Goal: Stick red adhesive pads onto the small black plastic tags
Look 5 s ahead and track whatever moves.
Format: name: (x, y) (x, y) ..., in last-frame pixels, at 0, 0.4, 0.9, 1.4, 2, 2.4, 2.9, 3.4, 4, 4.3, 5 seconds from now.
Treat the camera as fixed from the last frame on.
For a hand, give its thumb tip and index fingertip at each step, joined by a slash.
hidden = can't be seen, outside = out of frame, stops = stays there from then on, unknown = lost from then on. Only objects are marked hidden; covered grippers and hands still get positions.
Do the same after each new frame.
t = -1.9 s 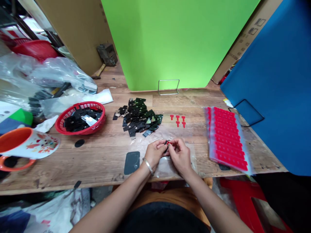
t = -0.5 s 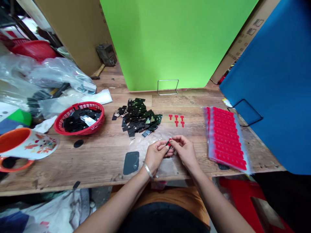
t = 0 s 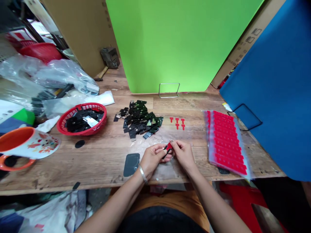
small black plastic tag: hidden hidden (154, 130) (152, 137) (159, 142) (168, 133) (171, 125) (170, 126) (168, 149) stops
red T-shaped adhesive pad: (177, 126) (177, 126) (177, 126) (177, 126) (177, 126) (177, 125) (177, 124) (179, 125) (174, 146) (172, 148) (171, 149)
left hand: (170, 150)/(169, 146) (98, 113)/(93, 106) (140, 144)/(141, 139) (148, 144)/(148, 137) (161, 145)/(159, 144) (171, 130)/(169, 130) (172, 123)/(172, 123) (172, 122)/(171, 123) (170, 155)/(170, 148) stops
right hand: (172, 142)/(170, 150) (168, 140)/(167, 146) (155, 134)/(150, 133) (157, 136)/(155, 136) (170, 137)/(168, 135) (179, 125)/(178, 124) (179, 125)/(176, 125) (183, 125)/(182, 125) (173, 148)/(177, 146) (172, 150)/(174, 149) (170, 151)/(172, 149)

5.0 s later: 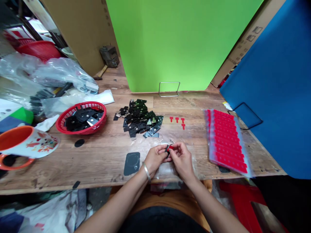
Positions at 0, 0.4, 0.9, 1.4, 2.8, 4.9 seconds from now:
right hand: (171, 149)/(173, 148) (171, 150)/(172, 148) (174, 151)/(172, 149) (175, 146)/(174, 147) (168, 136)/(167, 139) (188, 126)/(186, 126)

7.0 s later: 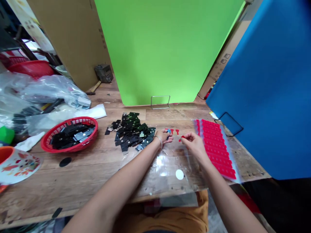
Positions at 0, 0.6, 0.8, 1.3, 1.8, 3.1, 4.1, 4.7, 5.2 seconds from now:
small black plastic tag: (169, 131) (162, 159) (161, 160) (161, 160) (161, 160) (161, 162) (62, 134) hidden hidden
red T-shaped adhesive pad: (182, 138) (167, 159) (165, 161) (165, 161) (165, 161) (162, 159) hidden hidden hidden
left hand: (172, 132)/(171, 132) (165, 170)/(165, 159) (164, 169)/(165, 160) (165, 170)/(166, 160) (165, 167)/(167, 160) (166, 164)/(167, 158) (75, 134)/(67, 123) (128, 159)/(132, 156) (137, 161)/(139, 164)
right hand: (182, 138)/(184, 138) (165, 162)/(169, 160) (164, 162)/(167, 161) (164, 163)/(167, 161) (164, 163)/(166, 161) (166, 158)/(166, 159) (160, 153)/(158, 156) (141, 138)/(140, 140) (146, 153)/(140, 152)

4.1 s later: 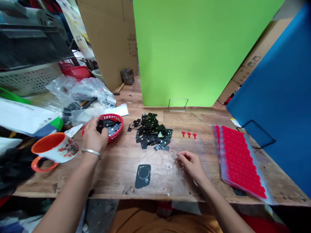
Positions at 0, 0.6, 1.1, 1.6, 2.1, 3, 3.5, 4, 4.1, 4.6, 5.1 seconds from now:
small black plastic tag: hidden hidden (159, 157) (160, 158) (165, 139) (179, 128) (179, 128) (179, 128) (180, 128) (177, 157) (176, 163)
red T-shaped adhesive pad: (183, 134) (183, 134) (183, 134) (183, 134) (183, 134) (184, 131) (183, 132) (187, 131) (189, 131) (184, 156) (182, 161)
left hand: (108, 127)/(104, 118) (150, 155)/(153, 153) (159, 158)/(160, 162) (157, 159)/(159, 160) (166, 144)/(165, 143) (181, 127)/(180, 128) (180, 128)/(179, 128) (181, 127)/(180, 128) (182, 126)/(180, 127) (180, 163)/(180, 156) (181, 167)/(180, 161)
right hand: (179, 154)/(177, 157) (161, 137)/(159, 139) (169, 152)/(162, 150) (163, 159)/(159, 160) (187, 134)/(184, 133) (185, 132)/(184, 132) (184, 133)/(183, 132) (190, 130)/(189, 130) (190, 132)/(191, 131) (184, 158)/(187, 157) (181, 162)/(184, 161)

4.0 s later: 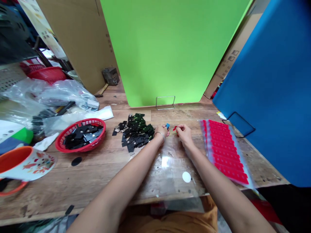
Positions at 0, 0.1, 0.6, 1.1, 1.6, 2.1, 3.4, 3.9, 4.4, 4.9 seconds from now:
small black plastic tag: (168, 127) (168, 126) (164, 158) (164, 163) (164, 163) (164, 163) (165, 163) (166, 163) (158, 159) hidden
red T-shaped adhesive pad: (175, 129) (176, 129) (171, 156) (168, 160) (167, 160) (168, 160) (167, 161) (168, 162) (159, 157) hidden
left hand: (169, 125)/(168, 126) (170, 125)/(169, 125) (167, 163)/(167, 156) (168, 167)/(168, 160) (168, 168)/(169, 160) (168, 168)/(169, 160) (168, 164)/(169, 163) (169, 165)/(170, 163) (157, 160)/(160, 157) unknown
right hand: (177, 128)/(177, 128) (177, 130)/(178, 129) (170, 157)/(174, 156) (168, 162)/(171, 160) (168, 162)/(171, 160) (168, 162)/(171, 160) (172, 158)/(171, 159) (170, 159)/(174, 153) (168, 158)/(166, 159) (158, 152)/(155, 154)

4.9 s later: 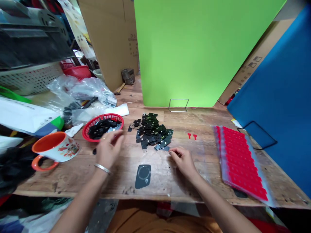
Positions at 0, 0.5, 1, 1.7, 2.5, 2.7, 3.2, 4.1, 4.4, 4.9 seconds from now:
small black plastic tag: hidden hidden (167, 156) (179, 139) (182, 132) (183, 130) (183, 130) (180, 145) (174, 163) (178, 164)
red T-shaped adhesive pad: (190, 135) (190, 135) (190, 135) (190, 135) (189, 133) (189, 133) (189, 134) (193, 149) (187, 155) (188, 163)
right hand: (172, 152)/(169, 153) (164, 146)/(162, 146) (174, 152)/(171, 155) (194, 135)/(191, 134) (191, 134)/(189, 134) (190, 134)/(189, 134) (192, 134)/(189, 134) (193, 151)/(196, 150) (188, 166)/(191, 157) (187, 165)/(191, 163)

